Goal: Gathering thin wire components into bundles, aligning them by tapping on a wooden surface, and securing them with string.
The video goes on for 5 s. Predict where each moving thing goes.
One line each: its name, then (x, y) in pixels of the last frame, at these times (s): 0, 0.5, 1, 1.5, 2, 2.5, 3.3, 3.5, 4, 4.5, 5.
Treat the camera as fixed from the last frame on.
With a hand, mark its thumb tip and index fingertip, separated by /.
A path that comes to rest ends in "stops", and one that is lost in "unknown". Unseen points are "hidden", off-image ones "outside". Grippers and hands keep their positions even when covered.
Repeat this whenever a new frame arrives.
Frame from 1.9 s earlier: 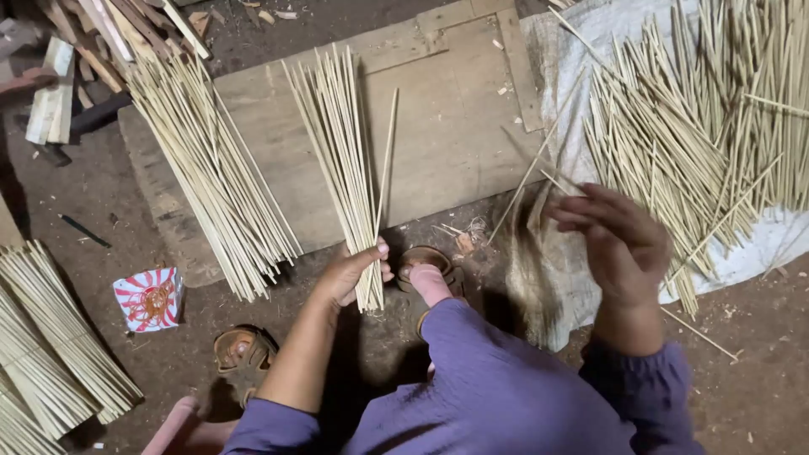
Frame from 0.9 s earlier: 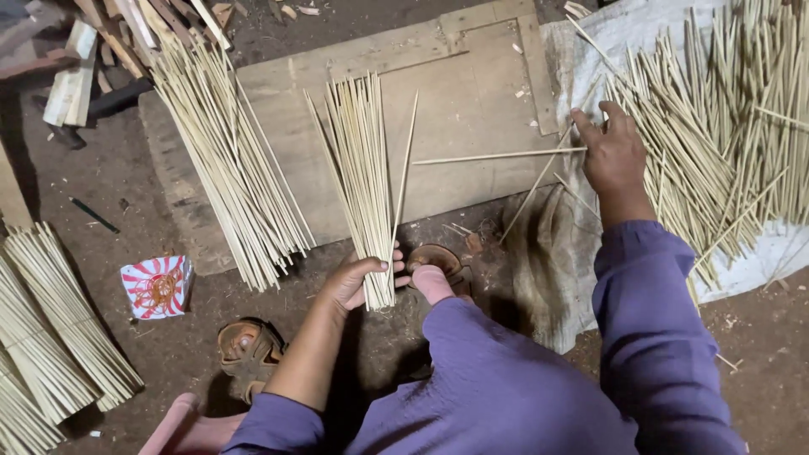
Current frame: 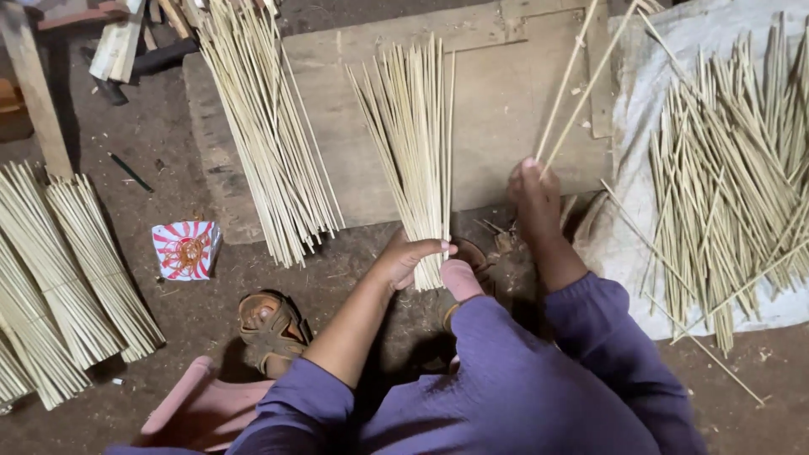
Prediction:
bunch of thin bamboo sticks: (416, 158) (426, 150) (427, 152) (422, 153) (427, 152) (426, 153) (431, 152) stops
pair of thin bamboo sticks: (575, 82) (488, 128) (485, 131) (480, 138) hidden hidden hidden hidden hidden hidden hidden
left hand: (450, 243)/(445, 224) (466, 230)/(454, 215) (459, 232)/(450, 215) (430, 231)/(424, 219) (432, 231)/(425, 219) (442, 233)/(432, 219) (446, 235)/(437, 218) (450, 237)/(441, 219) (436, 236)/(430, 225) (444, 240)/(435, 224) (426, 239)/(421, 226)
right hand: (530, 159)/(515, 174) (458, 213)/(467, 216) (453, 212)/(461, 209) (449, 222)/(455, 227) (458, 221)/(464, 224) (453, 216)/(456, 219) (440, 220)/(447, 210) (441, 219)/(446, 214) (437, 220)/(444, 212) (441, 219)/(451, 214) (445, 221)/(448, 216)

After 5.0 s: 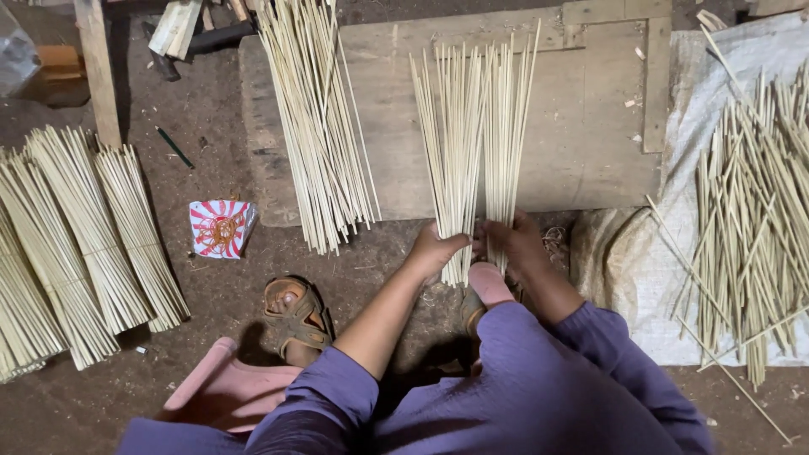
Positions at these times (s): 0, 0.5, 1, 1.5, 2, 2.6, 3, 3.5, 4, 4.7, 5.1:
left hand: (457, 240)/(451, 227) (454, 240)/(450, 228) (451, 244)/(446, 231) (450, 243)/(449, 232) (448, 241)/(448, 229) (468, 242)/(467, 230) (455, 245)/(452, 232) (459, 239)/(456, 228) (455, 244)/(448, 231) (459, 249)/(454, 236) (469, 249)/(465, 238)
right hand: (479, 223)/(481, 218) (473, 223)/(482, 214) (477, 222)/(485, 217) (463, 228)/(474, 223) (476, 222)/(484, 215) (462, 227)/(476, 218) (471, 225)/(479, 224) (463, 227)/(475, 224) (472, 228)/(488, 219) (482, 230)/(487, 223) (472, 232)/(485, 233)

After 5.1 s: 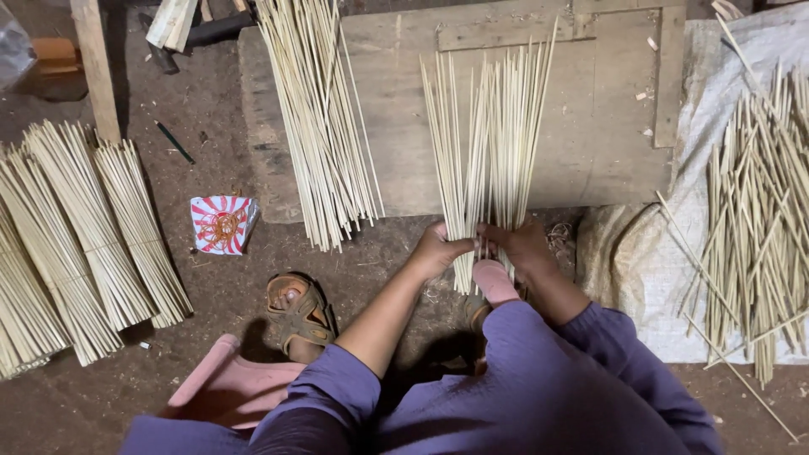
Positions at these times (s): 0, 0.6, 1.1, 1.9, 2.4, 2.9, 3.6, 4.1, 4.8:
bunch of thin bamboo sticks: (490, 157) (497, 158) (500, 160) (508, 157) (557, 98) (347, 95) hidden hidden hidden
small bunch of a few bamboo sticks: hidden hidden hidden hidden (453, 153) (486, 175) (483, 171) (420, 154) (443, 162)
left hand: (474, 244)/(470, 232) (467, 247)/(462, 235) (460, 242)/(456, 235) (464, 248)/(458, 233) (453, 224)/(456, 229) (444, 235)/(449, 240) (467, 257)/(470, 256) (430, 204)/(433, 210) (450, 220)/(456, 223)
right hand: (478, 226)/(491, 227) (477, 225)/(492, 220) (481, 235)/(491, 239) (485, 232)/(495, 243) (496, 211)/(507, 204) (347, 179)/(366, 124) (666, 275)/(755, 269) (715, 254)/(729, 256) (698, 267)/(716, 274)

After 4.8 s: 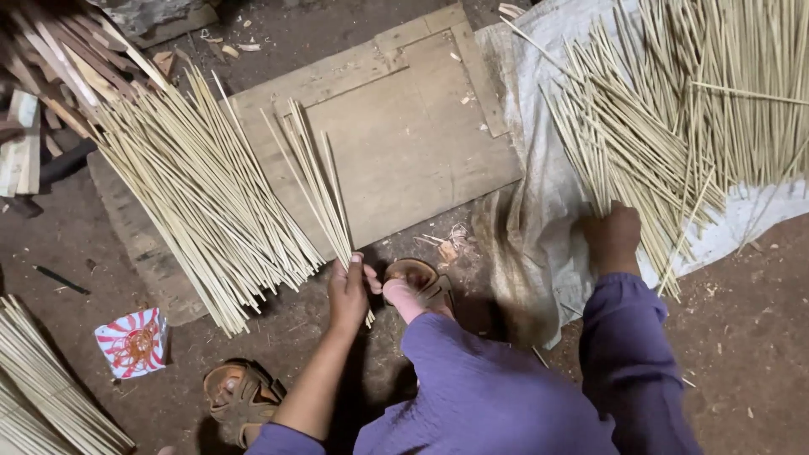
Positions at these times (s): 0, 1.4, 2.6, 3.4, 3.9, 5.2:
bunch of thin bamboo sticks: (594, 145) (516, 122) (501, 129) (360, 201) (362, 200) (366, 197)
small bunch of a few bamboo sticks: (326, 209) (359, 196) hidden hidden hidden hidden
left hand: (351, 259)/(360, 258) (377, 240)/(385, 240) (426, 225)/(372, 143) (393, 260)/(391, 251) (399, 269)/(394, 254) (393, 266)/(394, 254)
right hand: (586, 219)/(603, 219) (462, 190)/(462, 201) (372, 208)/(407, 139) (401, 249)/(398, 250) (398, 240)/(398, 240) (387, 247)/(393, 243)

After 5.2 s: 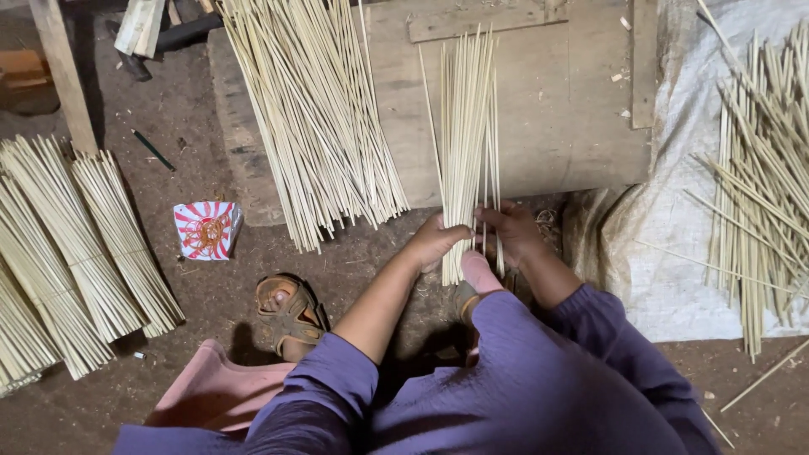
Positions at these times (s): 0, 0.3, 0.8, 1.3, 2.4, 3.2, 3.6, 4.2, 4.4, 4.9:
bunch of thin bamboo sticks: (465, 152) (467, 152) (470, 154) (471, 154) (475, 154) (479, 155) (484, 157) (493, 161) stops
left hand: (475, 231)/(476, 218) (462, 228)/(462, 215) (454, 230)/(451, 219) (476, 232)/(468, 216) (473, 230)/(463, 216) (468, 227)/(463, 217) (459, 234)/(458, 220) (475, 236)/(476, 227) stops
right hand: (473, 209)/(478, 207) (492, 207)/(487, 204) (479, 213)/(487, 208) (485, 214)/(494, 210) (474, 219)/(484, 213) (481, 222)/(490, 214) (477, 214)/(489, 208) (480, 216)/(494, 207) (489, 215)/(502, 208) (505, 220)/(517, 215)

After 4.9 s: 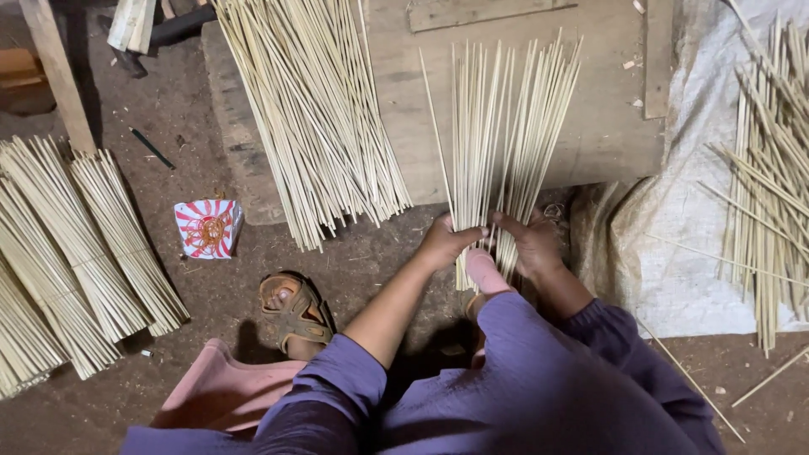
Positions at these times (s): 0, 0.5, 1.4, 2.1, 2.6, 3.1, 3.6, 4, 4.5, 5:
large bundle of bamboo sticks: (312, 116) (312, 116) (312, 116) (312, 116) (312, 116) (312, 116) (301, 116) (299, 120) (324, 203) (365, 70)
bunch of thin bamboo sticks: (502, 159) (508, 161) (511, 159) (659, 125) (718, 185) (619, 63) hidden hidden hidden hidden
left hand: (481, 232)/(480, 221) (471, 234)/(468, 227) (479, 230)/(477, 223) (555, 249)/(555, 215) (435, 222)/(441, 210) (292, 159)/(269, 161) (291, 156)/(278, 158) (284, 172)/(297, 167) (310, 240)/(356, 240) (378, 245)/(278, 136)
right hand: (511, 216)/(523, 211) (508, 224)/(516, 223) (496, 220)/(503, 221) (561, 194)/(574, 201) (704, 238)/(727, 233) (562, 166)/(574, 159) (324, 156)/(357, 125) (312, 169)/(345, 154) (351, 237)/(367, 231) (356, 214)/(369, 157)

